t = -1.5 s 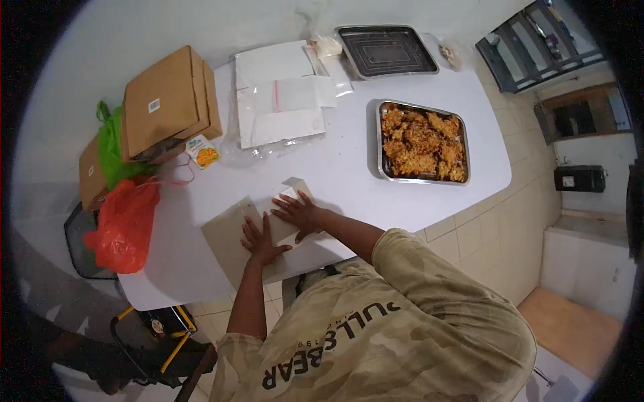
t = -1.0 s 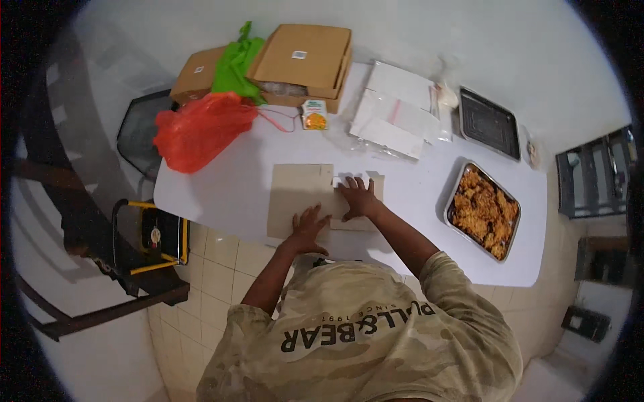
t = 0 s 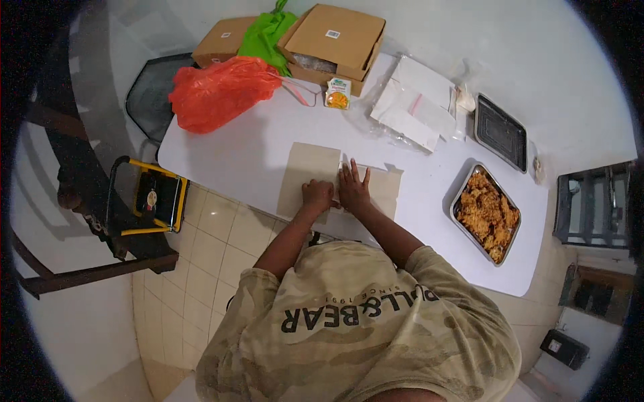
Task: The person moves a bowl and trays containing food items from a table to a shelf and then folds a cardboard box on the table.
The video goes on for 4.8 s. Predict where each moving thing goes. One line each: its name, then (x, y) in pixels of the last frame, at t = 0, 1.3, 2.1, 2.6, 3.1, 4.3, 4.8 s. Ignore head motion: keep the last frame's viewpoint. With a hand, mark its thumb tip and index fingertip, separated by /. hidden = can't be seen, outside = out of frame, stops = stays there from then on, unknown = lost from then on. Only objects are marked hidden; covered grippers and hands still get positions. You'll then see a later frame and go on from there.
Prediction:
flat white and beige cardboard box blank: (337, 187) (313, 195) (332, 196) (339, 194) (328, 195) (313, 197) (320, 198)
left hand: (336, 208)/(329, 196) (296, 232)/(301, 213) (301, 217)/(302, 211) (304, 212)/(295, 199) (290, 216)/(286, 200) (273, 226)/(274, 218) (272, 215)/(266, 208)
right hand: (339, 186)/(341, 168) (296, 178)/(292, 158) (305, 194)/(301, 174) (318, 216)/(306, 175) (322, 219)/(297, 180) (276, 177)/(281, 166) (282, 194)/(277, 182)

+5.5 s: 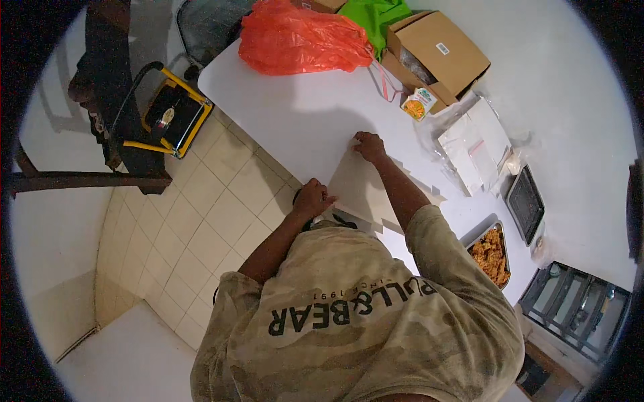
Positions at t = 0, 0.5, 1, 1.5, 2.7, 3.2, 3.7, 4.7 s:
flat white and beige cardboard box blank: (374, 191) (375, 199) (386, 205) (385, 203) (401, 214) (401, 198) (416, 192) (415, 196)
left hand: (333, 203)/(322, 198) (335, 203)/(338, 188) (342, 203)/(341, 190) (340, 185)/(346, 173) (374, 213)/(370, 186) (351, 182)/(351, 174) (363, 231)/(357, 229) (378, 223)/(400, 201)
right hand: (354, 146)/(355, 139) (368, 155)/(367, 143) (370, 177)/(368, 159) (370, 163)/(364, 155) (386, 185)/(391, 167) (439, 231)/(454, 229) (421, 215)/(420, 211) (447, 200)/(435, 190)

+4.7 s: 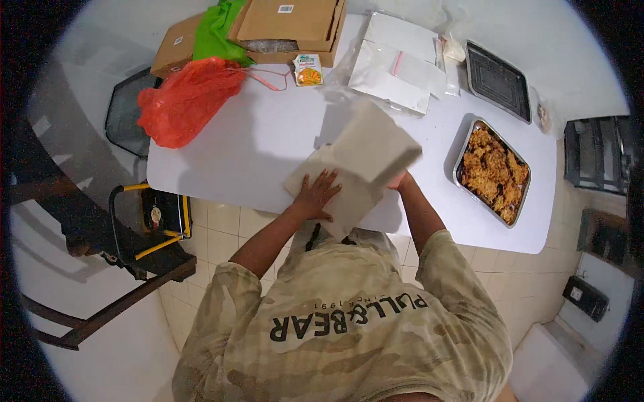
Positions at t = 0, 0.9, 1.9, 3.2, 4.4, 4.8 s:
flat white and beige cardboard box blank: (352, 169) (354, 175) (328, 200) (279, 223) (196, 201) (199, 197)
left hand: (330, 218)/(340, 184) (347, 201)/(342, 177) (330, 195)/(333, 183) (280, 259)/(274, 248) (194, 229)/(199, 228) (193, 222)/(192, 225)
right hand: (390, 149)/(373, 147) (376, 164)/(366, 154) (343, 189)/(341, 167) (301, 224)/(290, 209) (210, 197)/(217, 187) (221, 191)/(232, 179)

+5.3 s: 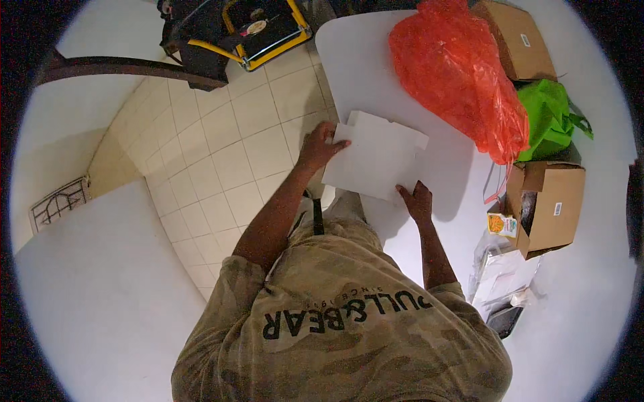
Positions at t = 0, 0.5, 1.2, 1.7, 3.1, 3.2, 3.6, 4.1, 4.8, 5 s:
flat white and beige cardboard box blank: (375, 156) (382, 157) (391, 145) (401, 150) (292, 143) (268, 153) (231, 183) (306, 163) (371, 162) (383, 165)
left hand: (350, 146)/(334, 129) (360, 128)/(361, 108) (378, 185)/(387, 160) (370, 175)/(371, 144) (246, 205)/(253, 189) (217, 217)/(231, 195) (215, 226)/(220, 212) (244, 179)/(254, 166) (326, 148)/(321, 143) (342, 139)/(346, 141)
right hand: (397, 186)/(410, 185) (403, 188)/(417, 186) (406, 182)/(426, 180) (410, 200)/(423, 192) (322, 175)/(331, 165) (300, 180)/(313, 168) (261, 191)/(285, 151) (323, 198)/(363, 179) (369, 190)/(376, 170) (373, 188)/(376, 166)

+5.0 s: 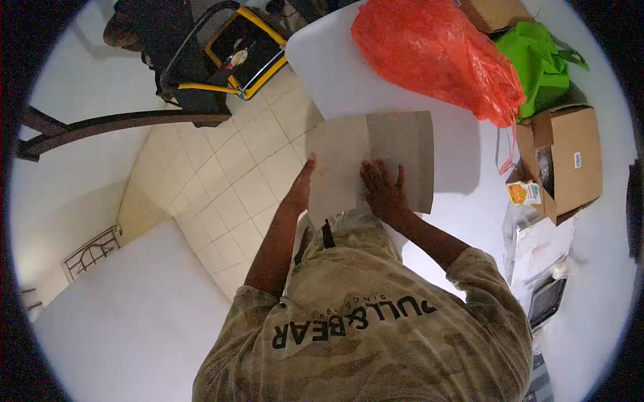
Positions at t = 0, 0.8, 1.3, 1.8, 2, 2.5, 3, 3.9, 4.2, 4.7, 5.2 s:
flat white and beige cardboard box blank: (367, 166) (403, 144) (401, 145) (393, 141) (375, 155) (267, 198) (257, 223) (277, 237) (271, 261) (264, 299) (253, 311)
left hand: (312, 153)/(324, 153) (395, 143)/(375, 112) (399, 135)/(388, 112) (361, 162)/(348, 134) (322, 196)/(315, 172) (218, 223)/(230, 207) (248, 236)/(258, 224) (272, 270)/(279, 243) (262, 280)/(264, 268) (251, 310)/(253, 307) (236, 320)/(241, 313)
right hand: (366, 192)/(363, 169) (380, 174)/(384, 153) (411, 189)/(422, 162) (405, 177)/(401, 171) (354, 196)/(348, 174) (292, 174)/(295, 151) (267, 232)/(240, 204) (287, 263)/(269, 214) (299, 274)/(291, 249) (275, 295)/(280, 288) (270, 304)/(268, 299)

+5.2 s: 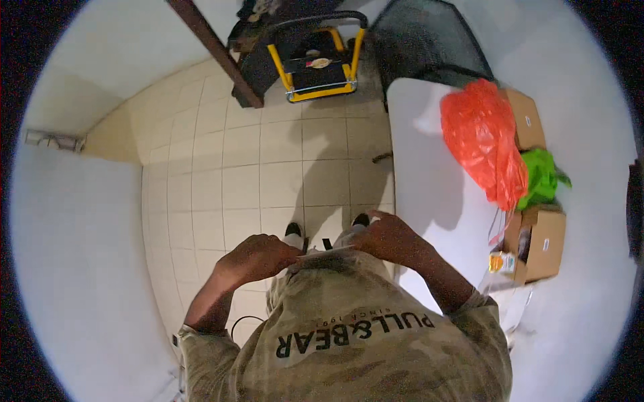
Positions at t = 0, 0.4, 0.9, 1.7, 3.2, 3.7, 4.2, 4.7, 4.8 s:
flat white and beige cardboard box blank: (326, 254) (288, 265) (282, 252) (465, 245) (475, 266) (467, 281) (478, 273) (472, 262) (477, 260)
left hand: (293, 260)/(298, 255) (262, 266)/(267, 261) (235, 239)/(241, 232) (451, 205)/(447, 196) (448, 236)/(447, 220) (440, 268)/(443, 251) (452, 292)/(472, 282) (441, 252)/(461, 248) (443, 244)/(465, 236)
right hand: (358, 248)/(352, 245) (311, 271)/(314, 268) (311, 271)/(340, 245) (479, 283)/(482, 280) (490, 292)/(502, 294) (476, 304)/(483, 302) (472, 308)/(479, 304) (462, 297)/(478, 303) (460, 291)/(478, 296)

